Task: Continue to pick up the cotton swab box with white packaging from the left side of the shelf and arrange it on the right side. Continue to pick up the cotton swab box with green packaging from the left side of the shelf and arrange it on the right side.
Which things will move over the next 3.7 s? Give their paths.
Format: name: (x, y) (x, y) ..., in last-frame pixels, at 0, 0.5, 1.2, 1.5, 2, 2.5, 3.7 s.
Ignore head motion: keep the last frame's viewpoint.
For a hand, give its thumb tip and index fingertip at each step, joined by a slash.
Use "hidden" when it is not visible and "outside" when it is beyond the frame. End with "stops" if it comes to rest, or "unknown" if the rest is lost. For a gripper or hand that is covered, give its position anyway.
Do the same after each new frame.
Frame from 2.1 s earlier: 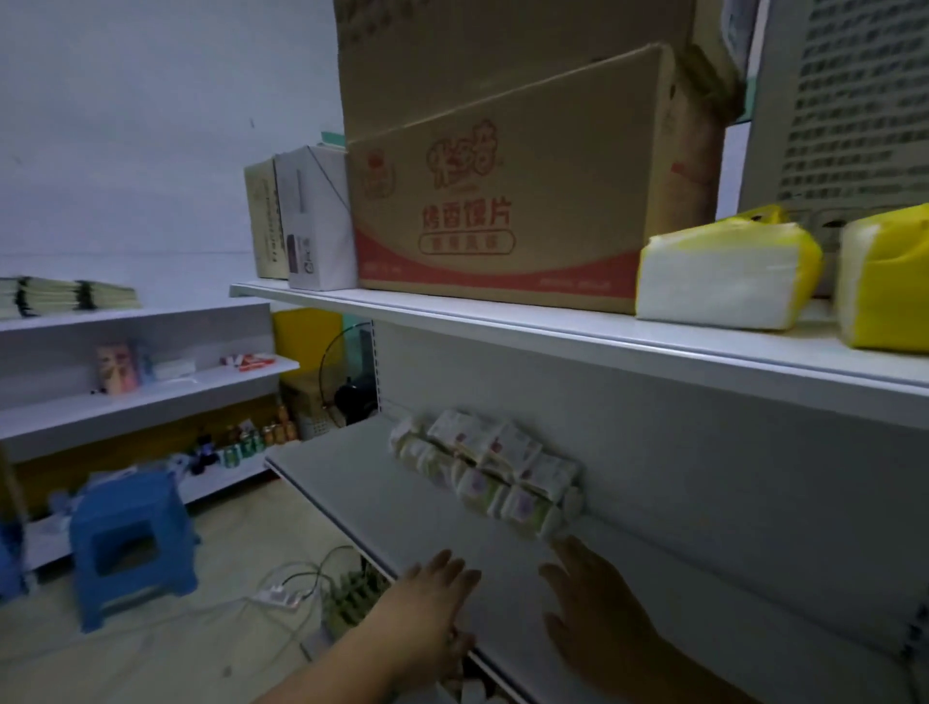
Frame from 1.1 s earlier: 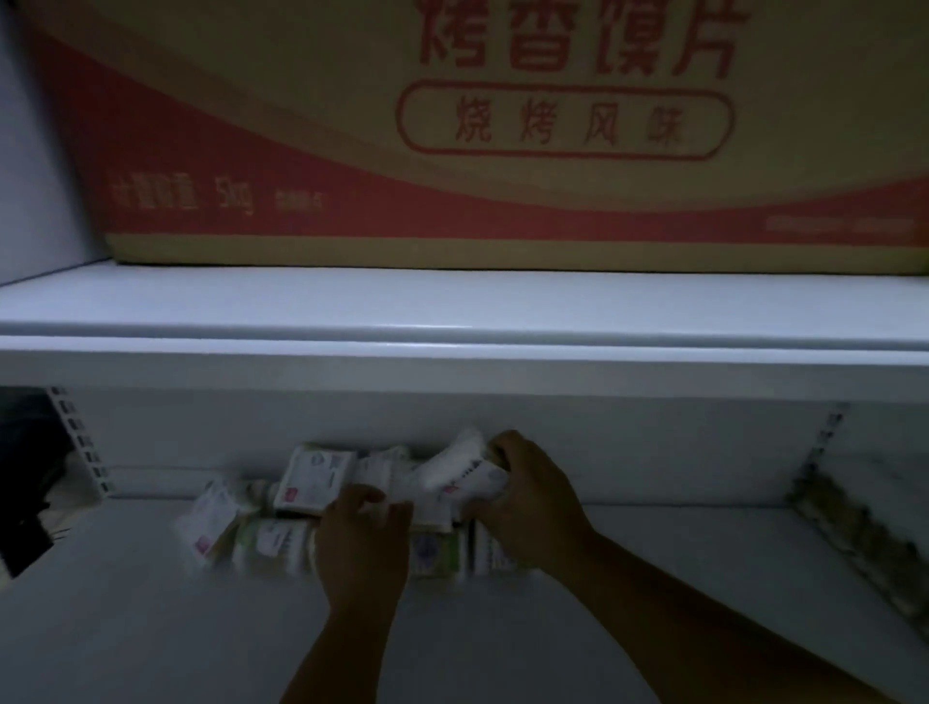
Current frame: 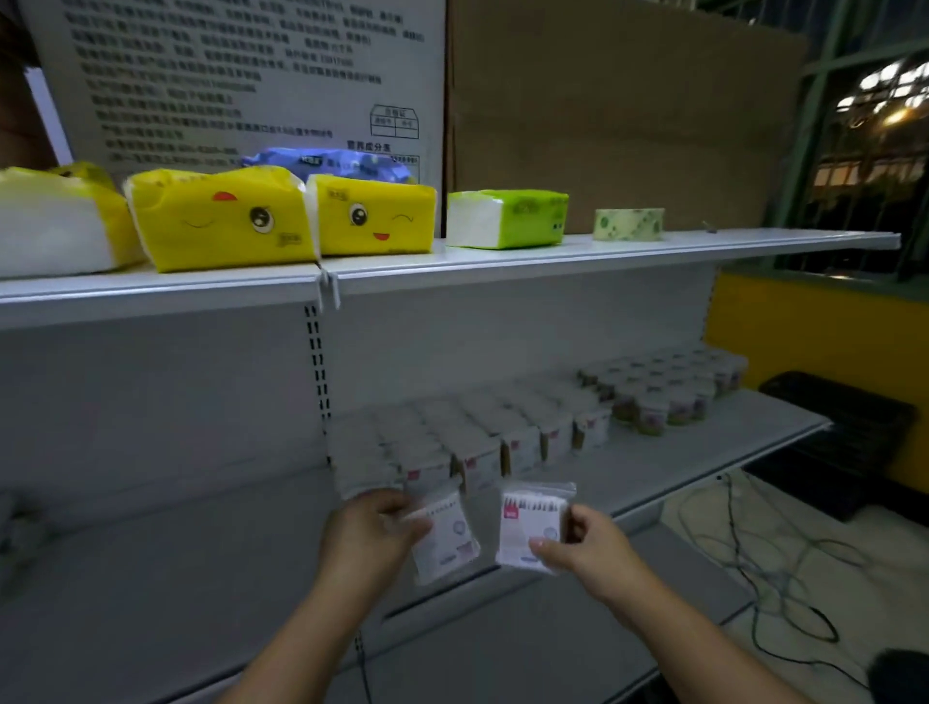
white cotton swab pack: (441, 534) (438, 489) (441, 493) (399, 506) hidden hidden hidden
white cotton swab pack: (533, 527) (492, 479) (477, 478) (455, 482) hidden hidden hidden
left hand: (425, 519)/(425, 512) (427, 515)/(431, 484) (440, 493)/(421, 453) (396, 514)/(366, 462) outside outside outside
right hand: (529, 545)/(535, 524) (493, 488)/(506, 438) (491, 509)/(475, 454) (494, 477)/(465, 458) (192, 655)/(127, 607) outside/(27, 569) outside/(33, 645)

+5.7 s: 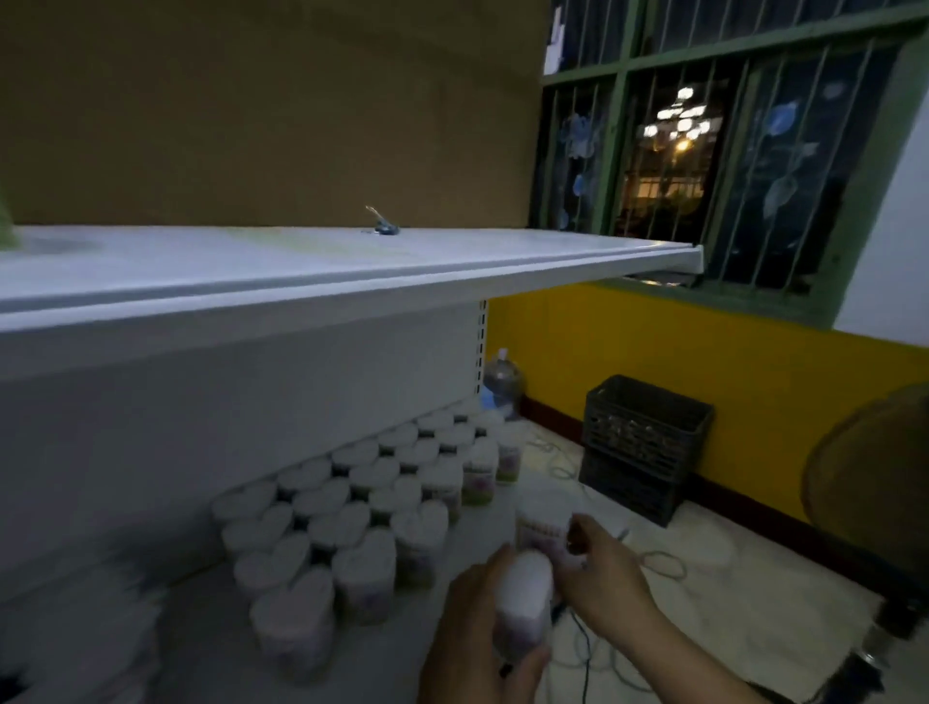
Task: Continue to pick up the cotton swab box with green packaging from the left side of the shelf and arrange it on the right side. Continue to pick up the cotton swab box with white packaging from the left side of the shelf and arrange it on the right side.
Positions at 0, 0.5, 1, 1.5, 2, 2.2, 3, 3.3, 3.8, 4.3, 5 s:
green-label cotton swab box: (523, 602) (476, 503) (468, 508) (463, 520) stops
green-label cotton swab box: (546, 528) (515, 489) (506, 485) (511, 492) stops
left hand: (556, 655)/(534, 567) (499, 517)/(462, 465) (501, 507)/(459, 453) outside/(114, 643) unknown
right hand: (523, 548)/(544, 533) (511, 514)/(511, 476) (512, 516)/(497, 483) outside unknown

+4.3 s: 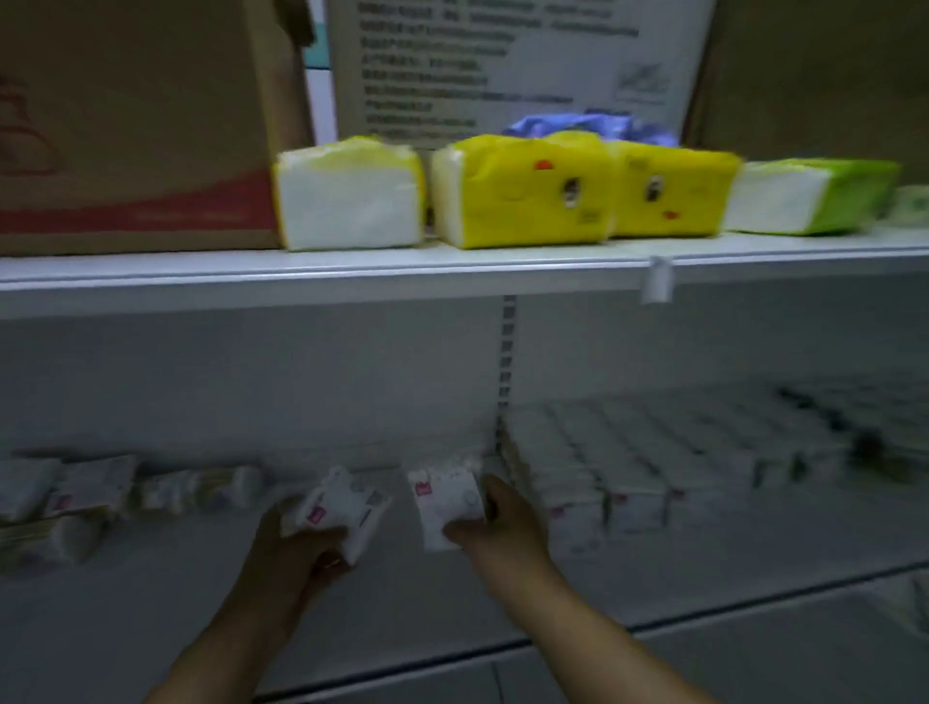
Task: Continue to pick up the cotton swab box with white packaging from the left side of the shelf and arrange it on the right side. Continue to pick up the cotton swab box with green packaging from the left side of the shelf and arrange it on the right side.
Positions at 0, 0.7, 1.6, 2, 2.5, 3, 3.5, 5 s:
white cotton swab pack: (341, 514) (759, 546) (745, 487) (764, 490) hidden hidden hidden hidden
white cotton swab pack: (447, 504) (912, 539) (784, 481) (810, 478) hidden hidden hidden hidden
green-label cotton swab box: (46, 541) (46, 541) (46, 541) (46, 541) (46, 541) (46, 541) (46, 541) (432, 672)
green-label cotton swab box: (225, 488) (225, 488) (225, 488) (225, 488) (225, 488) (225, 488) (227, 490) outside
left hand: (344, 531)/(328, 491) (758, 540)/(745, 491) (731, 480)/(735, 424) (761, 496)/(734, 418) (462, 548)/(407, 499) (224, 698)/(167, 644) (54, 631)/(14, 576) (401, 671)/(449, 664)
right hand: (449, 529)/(451, 498) (900, 549)/outside (793, 470)/(762, 441) (823, 476)/(783, 433) (619, 616)/(568, 555) outside/(353, 685) (214, 519)/(243, 478) outside/(552, 677)

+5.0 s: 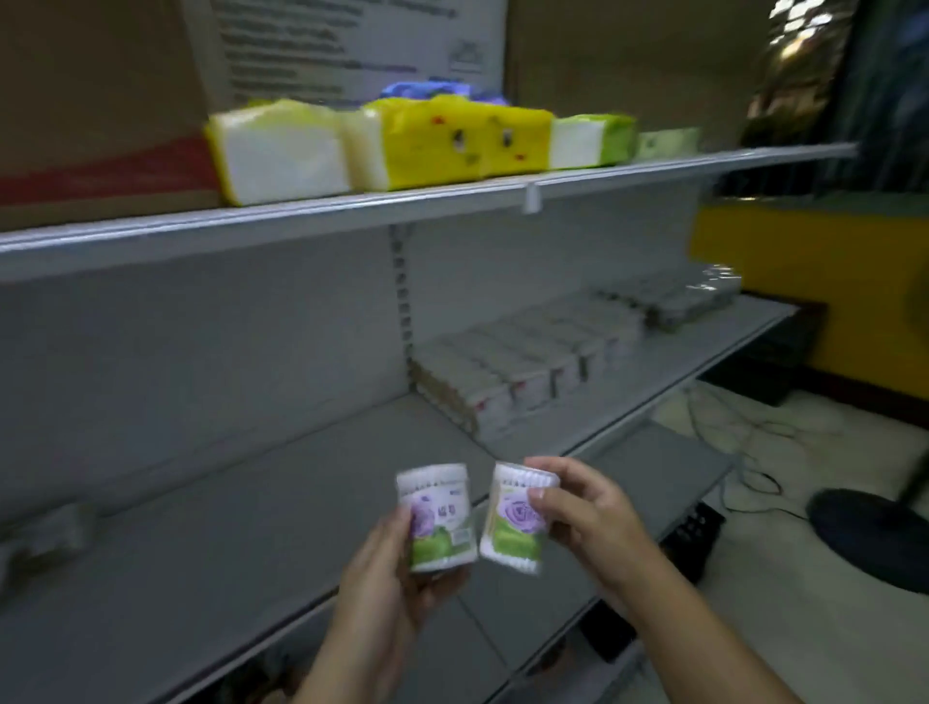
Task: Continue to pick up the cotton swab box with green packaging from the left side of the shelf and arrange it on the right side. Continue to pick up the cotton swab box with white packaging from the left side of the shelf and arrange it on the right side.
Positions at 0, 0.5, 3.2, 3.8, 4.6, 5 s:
green-label cotton swab box: (437, 517) (777, 442) (781, 272) (798, 261) hidden hidden
green-label cotton swab box: (518, 517) (822, 466) (727, 282) (718, 286) hidden hidden
left hand: (421, 511)/(448, 504) (794, 472)/(766, 449) (759, 293)/(733, 285) (773, 288)/(739, 275) (690, 371)/(640, 360) (649, 447)/(583, 454)
right hand: (523, 502)/(519, 475) (827, 444)/(832, 422) (741, 268)/(729, 272) (726, 263)/(726, 271) (706, 366)/(667, 350) (657, 440)/(615, 427)

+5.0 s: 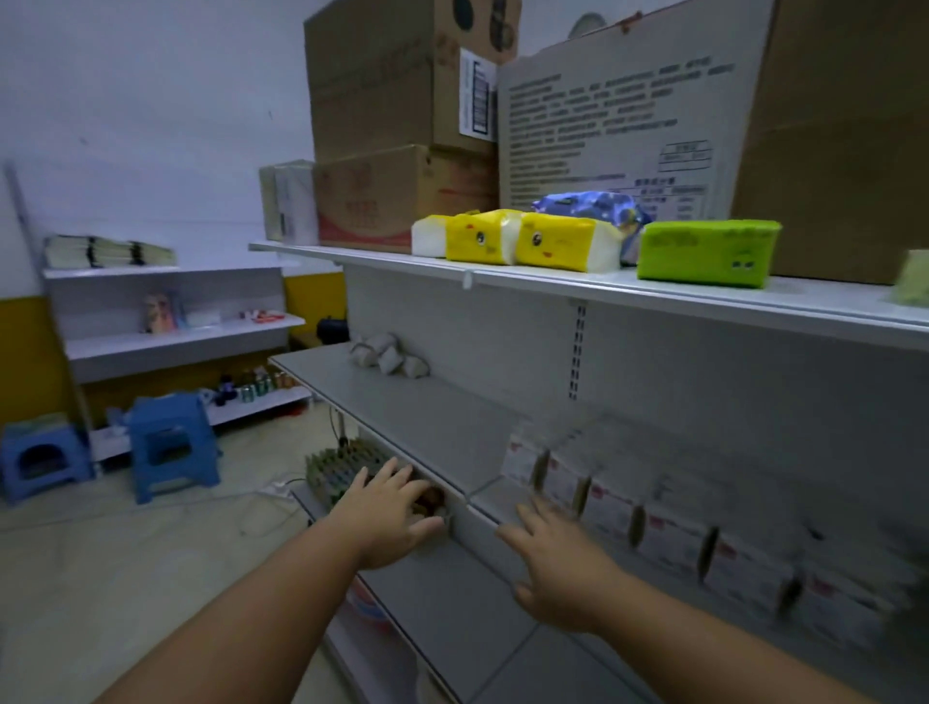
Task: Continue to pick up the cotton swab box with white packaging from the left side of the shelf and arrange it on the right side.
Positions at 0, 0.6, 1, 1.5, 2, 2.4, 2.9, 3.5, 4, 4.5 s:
white cotton swab pack: (382, 343) (382, 343) (382, 343) (382, 343) (382, 343) (386, 346) (388, 342) (427, 450) (500, 463) (513, 459)
white cotton swab pack: (390, 360) (390, 360) (390, 360) (390, 360) (386, 359) (383, 360) (394, 377) (417, 498) (522, 509) (549, 488)
left hand: (443, 515)/(431, 474) (353, 423)/(353, 406) (332, 386)/(337, 374) (330, 371)/(339, 365) (364, 338)/(365, 336) (385, 340)/(382, 337) (387, 339)/(392, 328) (420, 442)/(435, 427) (499, 448)/(520, 428) (507, 443)/(530, 444)
right hand: (508, 575)/(491, 515) (408, 444)/(411, 425) (381, 405)/(390, 390) (371, 379)/(383, 363) (380, 364)/(401, 348) (367, 377)/(387, 355) (382, 384)/(395, 377) (408, 493)/(415, 493) (504, 507)/(524, 501) (537, 498)/(565, 458)

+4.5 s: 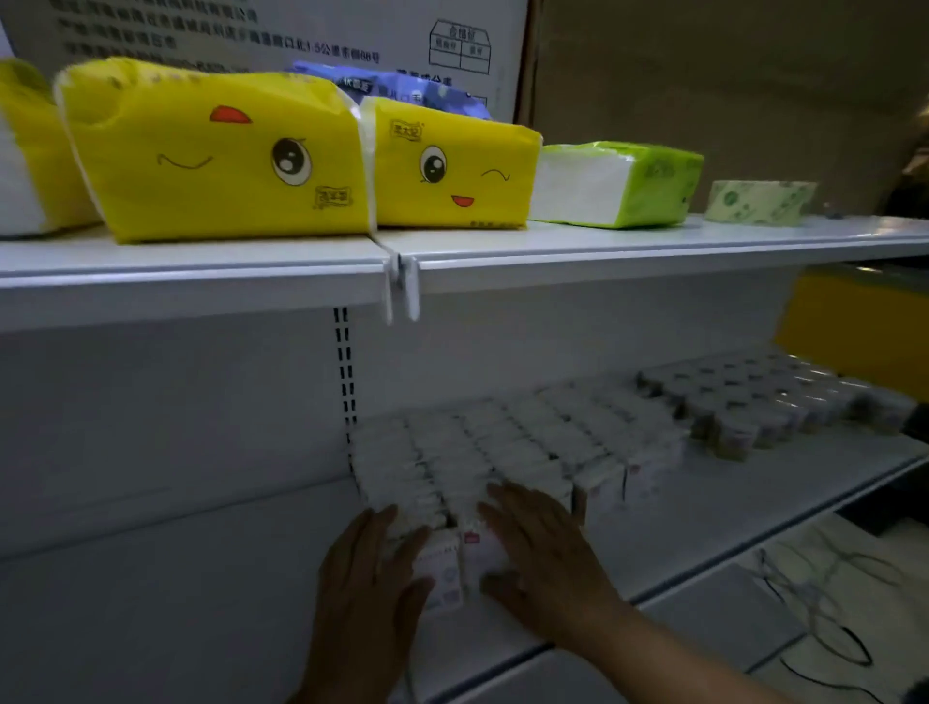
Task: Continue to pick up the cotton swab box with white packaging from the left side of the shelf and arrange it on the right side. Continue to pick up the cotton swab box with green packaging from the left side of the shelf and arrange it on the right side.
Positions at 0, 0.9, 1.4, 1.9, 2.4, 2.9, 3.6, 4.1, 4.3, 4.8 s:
white cotton swab pack: outside outside outside outside outside outside outside outside outside (588, 565)
green-label cotton swab box: outside outside outside outside outside outside outside outside outside (707, 571)
left hand: (433, 559)/(427, 526) (336, 618)/(302, 525) outside outside outside outside outside outside outside/(407, 668) (581, 541)/(587, 499)
right hand: (482, 582)/(481, 504) (426, 695)/(374, 604) outside outside outside outside outside outside outside/(561, 701) (712, 524)/(689, 515)

